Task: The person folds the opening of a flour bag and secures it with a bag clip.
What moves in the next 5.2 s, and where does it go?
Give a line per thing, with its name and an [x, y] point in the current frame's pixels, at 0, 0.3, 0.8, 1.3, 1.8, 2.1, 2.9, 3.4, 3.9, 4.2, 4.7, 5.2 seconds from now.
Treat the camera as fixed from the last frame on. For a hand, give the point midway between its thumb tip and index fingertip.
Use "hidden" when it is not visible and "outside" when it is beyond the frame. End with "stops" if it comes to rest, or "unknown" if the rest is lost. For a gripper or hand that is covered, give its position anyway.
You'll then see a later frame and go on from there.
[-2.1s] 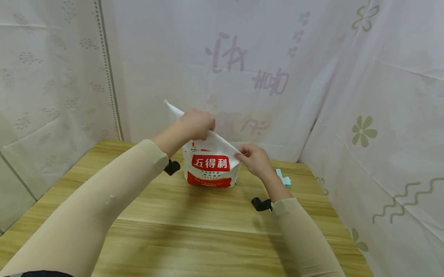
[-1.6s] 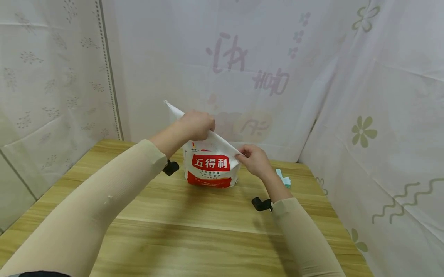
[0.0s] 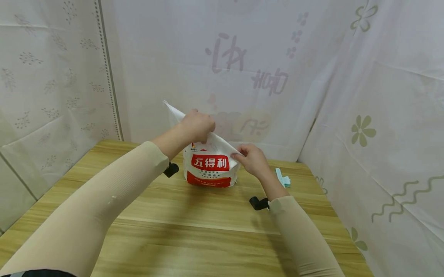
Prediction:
right hand: [242, 157] [242, 157] [244, 157] [245, 156] [260, 154] [274, 158] [290, 169] [298, 173] [299, 179] [298, 181] stops

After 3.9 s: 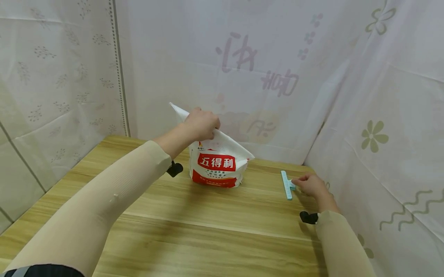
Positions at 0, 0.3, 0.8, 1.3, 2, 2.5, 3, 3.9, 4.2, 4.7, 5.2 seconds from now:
light teal bag clip: [287, 185] [287, 184] [287, 183] [289, 184] [291, 171] [292, 165] [295, 161] [300, 155] [302, 151] [301, 150] [296, 143]
right hand: [305, 182] [304, 184] [302, 185] [301, 183] [299, 174] [303, 165] [305, 164] [313, 156] [316, 154] [315, 152] [310, 146]

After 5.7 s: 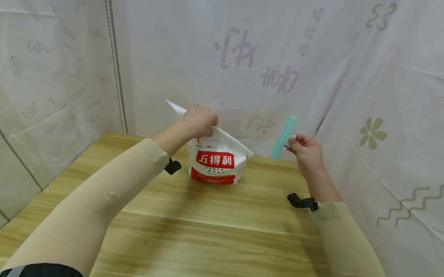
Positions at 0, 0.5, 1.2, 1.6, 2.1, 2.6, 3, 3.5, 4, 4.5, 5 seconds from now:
light teal bag clip: [284, 138] [270, 132] [252, 129] [244, 131] [238, 135] [234, 137] [229, 136] stops
right hand: [299, 138] [284, 132] [266, 129] [258, 131] [253, 133] [248, 135] [244, 136] [243, 137] stops

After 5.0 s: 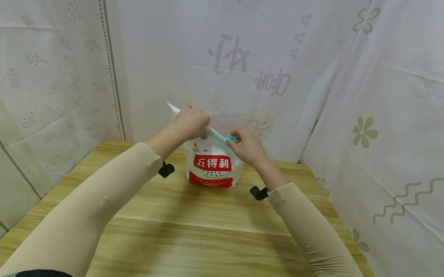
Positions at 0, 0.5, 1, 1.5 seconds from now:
left hand: [211, 132] [212, 131] [214, 127] [217, 122]
right hand: [235, 140] [242, 137] [256, 151] [254, 156]

